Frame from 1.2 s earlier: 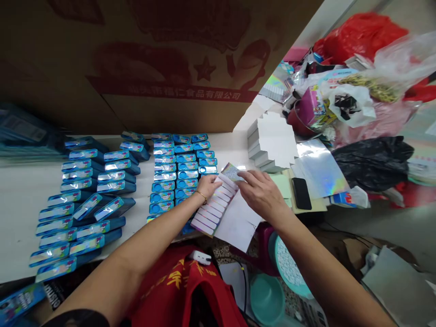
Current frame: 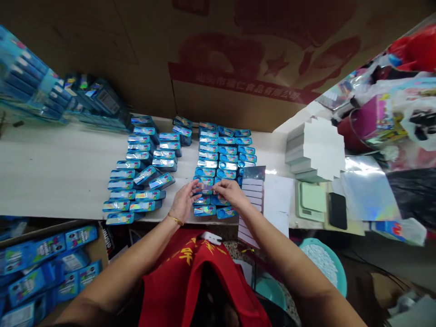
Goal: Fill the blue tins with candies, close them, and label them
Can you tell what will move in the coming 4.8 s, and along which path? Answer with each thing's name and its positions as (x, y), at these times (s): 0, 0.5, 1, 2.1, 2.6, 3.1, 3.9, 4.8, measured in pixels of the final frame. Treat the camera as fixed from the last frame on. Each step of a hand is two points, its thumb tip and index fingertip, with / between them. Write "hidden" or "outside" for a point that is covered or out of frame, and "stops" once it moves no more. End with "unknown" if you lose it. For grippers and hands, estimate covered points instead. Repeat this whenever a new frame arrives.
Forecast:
narrow, mostly used sticker sheet: (252, 198) (252, 198) (252, 198) (266, 206) (244, 201) (244, 201) (244, 201) (251, 220)
holographic label strip: (206, 189) (197, 193) (198, 198) hidden hidden hidden hidden hidden
holographic label strip: hidden hidden hidden (290, 174) (249, 169) (201, 183) (198, 181) hidden
left hand: (195, 186)/(200, 181) (190, 189)/(188, 184) (189, 185)/(187, 179) (272, 179)/(272, 182) (244, 190)/(239, 166) (196, 183)/(195, 179) (192, 179)/(190, 172) (262, 194)/(258, 185)
right hand: (213, 187)/(214, 190) (204, 188)/(205, 192) (210, 197)/(204, 189) (306, 179)/(298, 177) (255, 168)/(255, 170) (209, 180)/(212, 183) (205, 178)/(208, 181) (274, 189)/(274, 181)

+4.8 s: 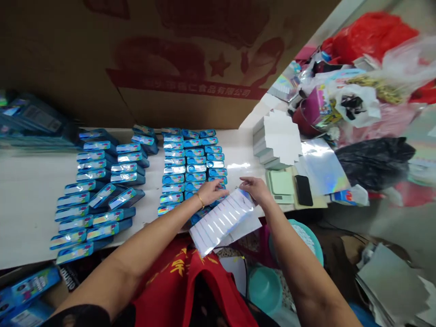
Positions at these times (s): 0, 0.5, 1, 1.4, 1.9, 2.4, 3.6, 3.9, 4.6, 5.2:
narrow, mostly used sticker sheet: (221, 221) (227, 218) (223, 209) (192, 204) (192, 204) (192, 204) hidden hidden hidden hidden
holographic sticker sheet: (324, 166) (324, 166) (324, 166) (324, 166) (324, 166) (324, 166) (324, 166) (324, 166) (324, 161) (435, 159)
holographic label strip: hidden hidden (226, 167) (177, 180) (166, 181) (166, 189) hidden hidden hidden hidden
left hand: (227, 192)/(225, 183) (236, 186)/(239, 185) (216, 175)/(215, 167) (170, 183)/(167, 176) (158, 180)/(157, 173) (159, 182)/(159, 178) (212, 195)/(215, 186) (255, 203)/(254, 196) (257, 209)/(258, 190) (320, 183)/(302, 163)
right hand: (240, 185)/(241, 176) (250, 188)/(241, 183) (239, 163)/(235, 165) (185, 176)/(185, 179) (175, 179)/(174, 182) (177, 186)/(174, 182) unknown

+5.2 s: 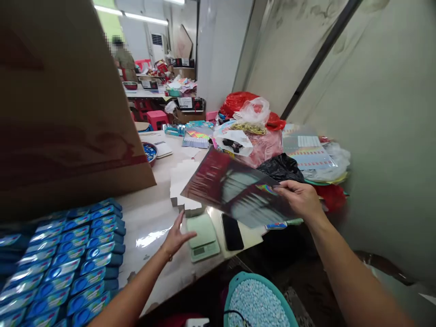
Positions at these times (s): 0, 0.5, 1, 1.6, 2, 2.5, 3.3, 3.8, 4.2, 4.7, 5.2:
holographic sticker sheet: hidden (217, 218) (283, 197) (214, 252) (205, 242) (177, 253) (122, 294) (135, 273) (175, 270) (170, 268) (165, 274)
holographic sticker sheet: (235, 189) (228, 192) (222, 195) (229, 209) (229, 209) (229, 209) (229, 209) hidden hidden hidden hidden
holographic sticker sheet: hidden hidden hidden hidden hidden (237, 185) (203, 205) stops
left hand: (194, 233)/(186, 213) (177, 215)/(180, 217) (196, 186)/(194, 186) (162, 241)/(174, 242) (164, 250)/(165, 252) (142, 249)/(146, 251) (42, 274)/(51, 257) (18, 277)/(36, 257) (88, 259)/(97, 256) (107, 263)/(113, 256) (120, 254)/(124, 258)
right hand: (274, 189)/(272, 190) (245, 211)/(245, 210) (300, 198)/(300, 194) (229, 240)/(230, 242) (226, 226)/(232, 226) (247, 177)/(249, 176) (90, 251)/(92, 241) (67, 254)/(91, 237) (133, 239)/(157, 226) (135, 248)/(155, 241) (149, 250)/(165, 235)

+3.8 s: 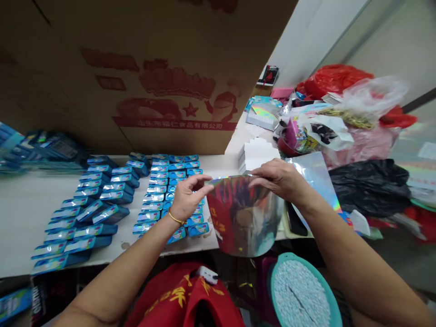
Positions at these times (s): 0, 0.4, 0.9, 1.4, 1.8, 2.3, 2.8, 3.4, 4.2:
holographic sticker sheet: (244, 215) (259, 226) (242, 222) (238, 225) (244, 221) (240, 214) stops
blue candy tin: (143, 228) (143, 228) (143, 228) (143, 228) (143, 228) (144, 236) (144, 245) (139, 237) (132, 227)
blue candy tin: (149, 216) (149, 216) (149, 216) (149, 216) (149, 216) hidden hidden hidden (130, 217)
blue candy tin: (152, 206) (152, 206) (152, 206) (152, 206) (152, 206) hidden hidden (128, 213) (129, 209)
blue candy tin: (154, 198) (154, 198) (154, 198) (154, 198) (154, 198) hidden hidden (131, 204) (130, 210)
blue candy tin: (156, 190) (156, 190) (156, 190) (156, 190) (156, 190) hidden hidden (132, 195) (129, 202)
blue candy tin: (157, 183) (157, 183) (157, 183) (157, 183) (157, 183) hidden hidden hidden (140, 183)
left hand: (213, 187)/(213, 178) (229, 193)/(230, 193) (222, 200)/(221, 197) (230, 198)/(228, 202) (233, 194)/(231, 199) (159, 220)/(151, 207) (149, 228)/(148, 216) (148, 228)/(145, 213) (140, 229)/(145, 215)
right hand: (249, 184)/(250, 178) (251, 190)/(259, 187) (239, 198)/(244, 198) (249, 203)/(253, 196) (251, 192)/(257, 190) (198, 203)/(194, 193) (138, 211)/(148, 192) (136, 200)/(135, 185) (140, 186)/(138, 171)

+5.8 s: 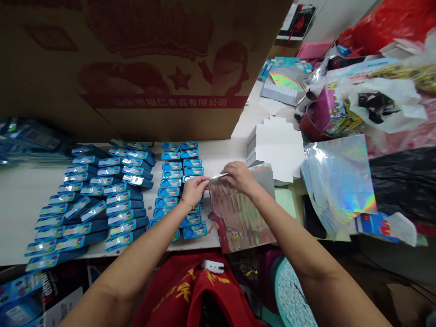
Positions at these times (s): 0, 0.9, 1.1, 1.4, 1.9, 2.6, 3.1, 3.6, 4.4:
holographic sticker sheet: (242, 211) (216, 220) (214, 213) (208, 214) (209, 214) (185, 186) (185, 186) (185, 186) (208, 200)
holographic label strip: hidden hidden hidden hidden hidden (171, 161) (163, 146) (166, 148) (170, 149)
left hand: (210, 181)/(211, 181) (192, 181)/(191, 183) (188, 180)/(187, 182) (187, 180)/(186, 182) (189, 178)/(188, 182) (163, 160)/(163, 158) (155, 143)/(157, 144) (161, 145)/(163, 148) (188, 176)/(186, 178)
right hand: (220, 178)/(219, 176) (197, 190)/(193, 183) (194, 188)/(190, 184) (199, 176)/(195, 175) (195, 186)/(193, 185) (174, 158)/(177, 161) (168, 144)/(168, 149) (170, 148)/(174, 148) (192, 174)/(187, 171)

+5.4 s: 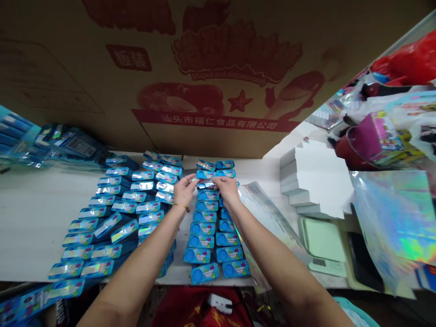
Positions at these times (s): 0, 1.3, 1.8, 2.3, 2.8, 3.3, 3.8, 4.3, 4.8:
holographic sticker sheet: (271, 223) (271, 223) (270, 236) (276, 235) (271, 227) (271, 227) (271, 227) (272, 232) (281, 242)
holographic label strip: (206, 182) (203, 173) stops
holographic label strip: hidden hidden hidden (245, 188) (230, 192) (203, 185) (205, 186) stops
left hand: (198, 179)/(196, 175) (196, 183)/(195, 177) (239, 193)/(234, 188) (239, 189)/(237, 192) (220, 193)/(220, 188) (194, 185)/(191, 180) (193, 186)/(193, 180) (243, 187)/(241, 182) (245, 185)/(244, 187)
right hand: (213, 177)/(211, 179) (211, 169)/(205, 164) (249, 187)/(241, 182) (260, 194)/(256, 194) (243, 191)/(242, 194) (211, 184)/(209, 187) (216, 191)/(210, 185) (258, 183)/(251, 178) (256, 193)/(250, 190)

